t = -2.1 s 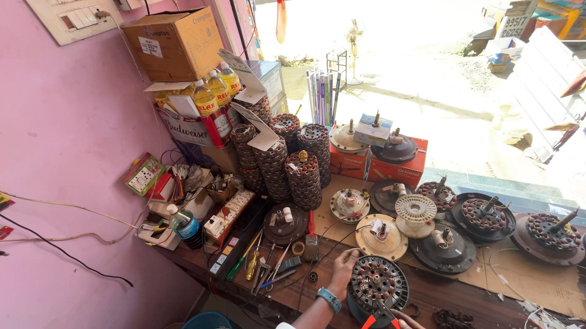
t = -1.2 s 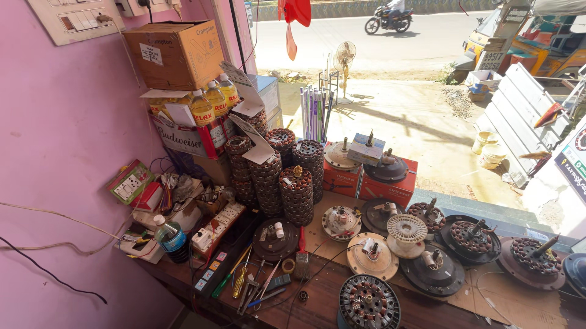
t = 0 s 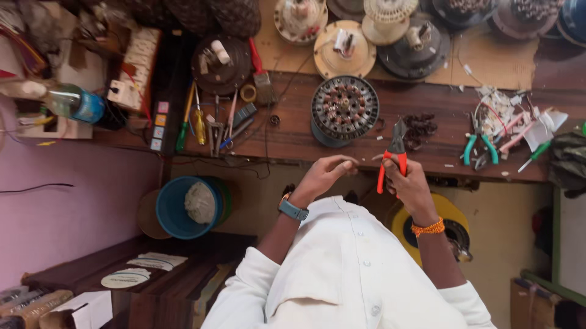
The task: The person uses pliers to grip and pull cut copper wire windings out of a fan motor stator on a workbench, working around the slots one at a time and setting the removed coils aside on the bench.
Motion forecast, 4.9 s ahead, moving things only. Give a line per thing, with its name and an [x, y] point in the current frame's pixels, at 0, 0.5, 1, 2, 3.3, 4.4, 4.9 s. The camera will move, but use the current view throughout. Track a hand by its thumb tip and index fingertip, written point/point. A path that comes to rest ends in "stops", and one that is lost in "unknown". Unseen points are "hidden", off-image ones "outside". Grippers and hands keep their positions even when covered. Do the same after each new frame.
red-handled cutting pliers: [395, 155] [389, 140] [350, 142] [352, 148] [368, 146] [355, 139] [367, 140]
left hand: [351, 163]/[358, 161] [372, 143]/[374, 169] [314, 81]/[310, 73] [326, 76]/[322, 73] [328, 162]/[327, 162] [344, 133]/[355, 151] [307, 132]/[307, 130]
right hand: [384, 164]/[379, 161] [402, 150]/[402, 136] [372, 145]/[365, 141] [374, 149]/[363, 142] [361, 161]/[363, 164] [364, 143]/[361, 126] [390, 150]/[384, 138]

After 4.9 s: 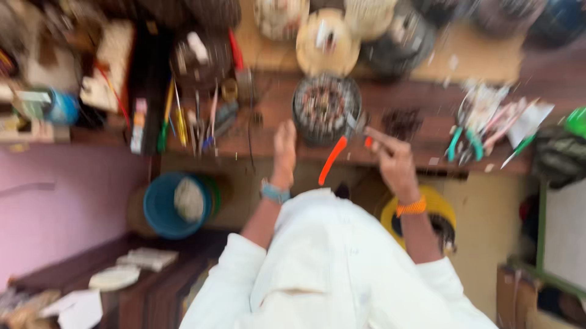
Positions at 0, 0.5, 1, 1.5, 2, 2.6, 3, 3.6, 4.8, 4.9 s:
red-handled cutting pliers: [352, 137] [348, 136] [338, 138] [335, 133] [344, 128] [339, 129] [368, 131] [351, 129] [360, 132] [359, 133]
left hand: [293, 128]/[294, 125] [325, 71]/[332, 66] [337, 75]/[346, 76] [298, 74]/[298, 74] [338, 164]/[329, 171] [315, 141]/[316, 140] [334, 148]/[336, 148] [330, 128]/[330, 157] [313, 92]/[320, 76] [314, 93]/[322, 78]
right hand: [375, 147]/[369, 134] [372, 144]/[364, 130] [355, 145]/[354, 131] [356, 134]/[347, 128] [351, 136]/[338, 139] [331, 143]/[331, 149] [363, 138]/[357, 138] [370, 137]/[370, 122] [384, 144]/[377, 135] [382, 144]/[374, 135]

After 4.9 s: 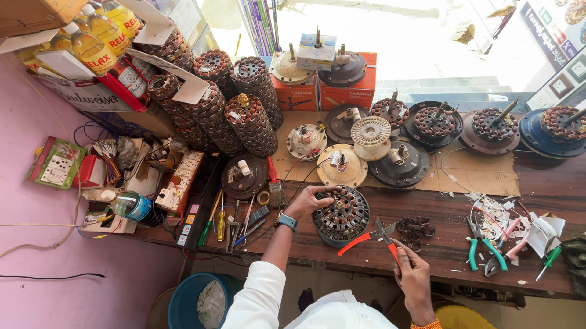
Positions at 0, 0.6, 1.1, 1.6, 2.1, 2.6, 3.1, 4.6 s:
red-handled cutting pliers: [376, 238] [367, 242] [369, 242] [371, 243] [358, 254] [354, 253] [351, 246] [359, 242]
left hand: [333, 201]/[340, 189] [335, 202]/[343, 191] [332, 200]/[340, 191] [333, 199]/[340, 190] [287, 191]/[309, 194] [331, 183]/[338, 183] [336, 188]/[344, 185] [357, 277]/[352, 285]
right hand: [400, 249]/[392, 241] [387, 253]/[381, 245] [382, 261]/[377, 253] [388, 260]/[378, 250] [379, 268]/[372, 250] [378, 264]/[366, 250] [374, 257]/[364, 246] [365, 250]/[353, 252]

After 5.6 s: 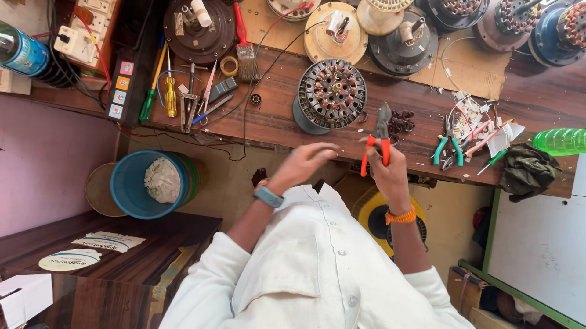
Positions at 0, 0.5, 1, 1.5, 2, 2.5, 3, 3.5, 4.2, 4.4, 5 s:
red-handled cutting pliers: [379, 139] [356, 131] [334, 128] [333, 126] [332, 135] [345, 138] [340, 142] [351, 134] [363, 128] [349, 134] [339, 133]
left hand: [333, 153]/[339, 150] [334, 129]/[336, 157] [302, 64]/[303, 62] [313, 61]/[320, 57] [304, 63]/[306, 56] [337, 178]/[328, 188] [306, 136]/[309, 136] [315, 129]/[316, 136] [346, 132]/[342, 158] [324, 134]/[317, 145] [330, 69]/[337, 69]
right hand: [367, 149]/[368, 138] [372, 142]/[373, 125] [356, 137]/[351, 126] [351, 133]/[349, 122] [354, 141]/[345, 130] [354, 141]/[338, 141] [334, 147]/[331, 158] [351, 145]/[354, 138] [374, 139]/[375, 121] [369, 146]/[367, 129] [358, 142]/[353, 127]

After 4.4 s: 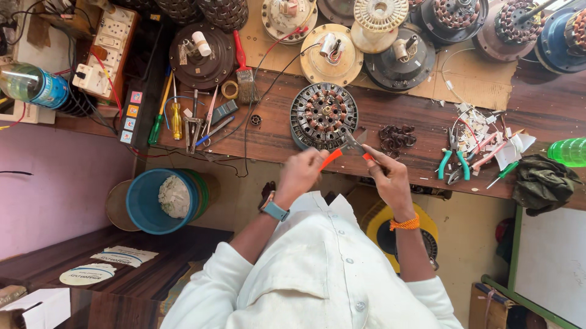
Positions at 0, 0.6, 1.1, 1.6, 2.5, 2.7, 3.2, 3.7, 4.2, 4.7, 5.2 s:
red-handled cutting pliers: [349, 151] [338, 150] [329, 155] [322, 157] [332, 159] [347, 154] [361, 153] [341, 142] [332, 140] [331, 140] [332, 148]
left hand: [324, 151]/[317, 162] [328, 87]/[336, 87] [339, 95]/[345, 97] [287, 159]/[283, 162] [296, 157]/[299, 157] [302, 161]/[302, 164] [355, 164]/[366, 173] [310, 135]/[309, 137] [305, 79]/[312, 75] [315, 77]/[322, 75] [283, 111]/[280, 111]
right hand: [369, 162]/[366, 145] [358, 158]/[353, 143] [345, 165]/[342, 149] [343, 172]/[334, 156] [322, 172]/[321, 174] [344, 165]/[349, 161] [369, 149]/[370, 134] [359, 152]/[357, 140] [350, 147]/[349, 134] [349, 149]/[345, 141] [354, 155]/[346, 143]

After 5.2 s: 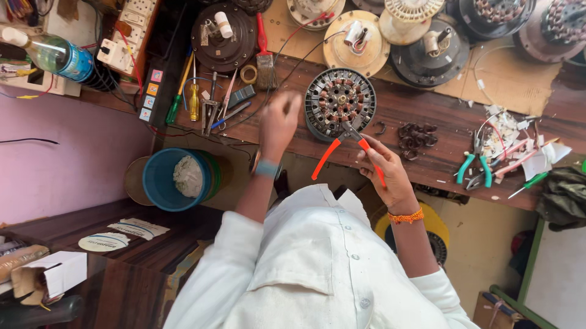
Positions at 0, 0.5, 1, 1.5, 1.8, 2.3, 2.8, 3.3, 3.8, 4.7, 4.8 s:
red-handled cutting pliers: [348, 142] [358, 143] [353, 145] [358, 148] [379, 139] [366, 134] [358, 133] [346, 144] [350, 138] [361, 141] [362, 141]
left hand: [301, 100]/[298, 100] [348, 185]/[339, 190] [312, 154]/[314, 153] [343, 160]/[346, 161] [363, 151]/[376, 160] [324, 122]/[322, 125] [343, 65]/[342, 35] [344, 77]/[356, 54] [342, 63]/[346, 59] [347, 185]/[343, 189] [349, 185]/[340, 192]
right hand: [369, 151]/[362, 138] [366, 147]/[341, 157] [345, 155]/[342, 162] [359, 154]/[354, 150] [384, 142]/[385, 128] [388, 147]/[385, 137] [381, 141]/[374, 137] [364, 153]/[371, 143] [366, 145]/[362, 128] [366, 153]/[344, 157] [366, 148]/[341, 159]

